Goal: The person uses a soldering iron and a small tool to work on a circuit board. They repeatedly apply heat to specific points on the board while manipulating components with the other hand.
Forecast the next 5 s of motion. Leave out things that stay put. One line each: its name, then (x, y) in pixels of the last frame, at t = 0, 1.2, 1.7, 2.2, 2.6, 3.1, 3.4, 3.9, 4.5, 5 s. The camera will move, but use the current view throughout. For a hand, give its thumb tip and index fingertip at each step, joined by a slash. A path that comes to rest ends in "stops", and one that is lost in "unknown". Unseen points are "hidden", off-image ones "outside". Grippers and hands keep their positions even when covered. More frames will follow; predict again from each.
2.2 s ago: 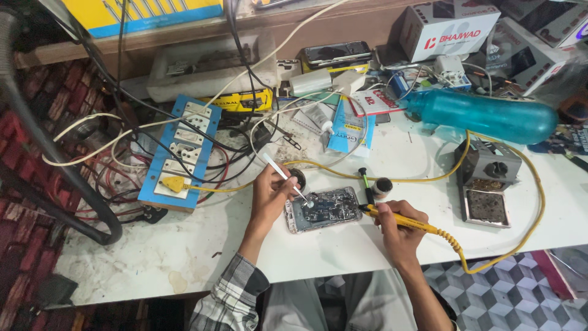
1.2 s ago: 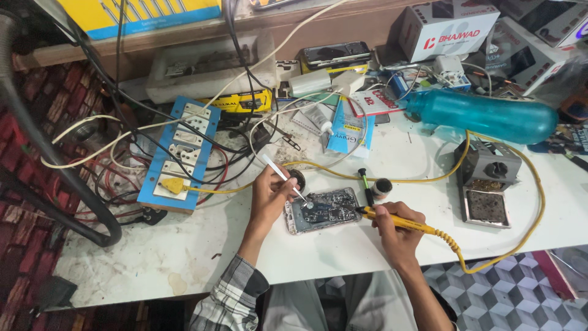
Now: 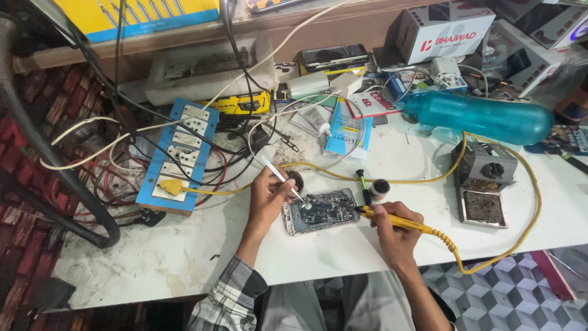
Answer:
yellow soldering iron: (399, 221) (399, 222) (398, 223) (414, 223) (407, 223) stops
right hand: (378, 206)/(374, 211) (378, 207)/(374, 212) (376, 209)/(374, 214) (403, 206)/(395, 215) (392, 206)/(389, 222) (389, 207)/(386, 219) (390, 207)/(387, 222) (385, 208)/(382, 218) (387, 205)/(382, 211) (385, 204)/(382, 217)

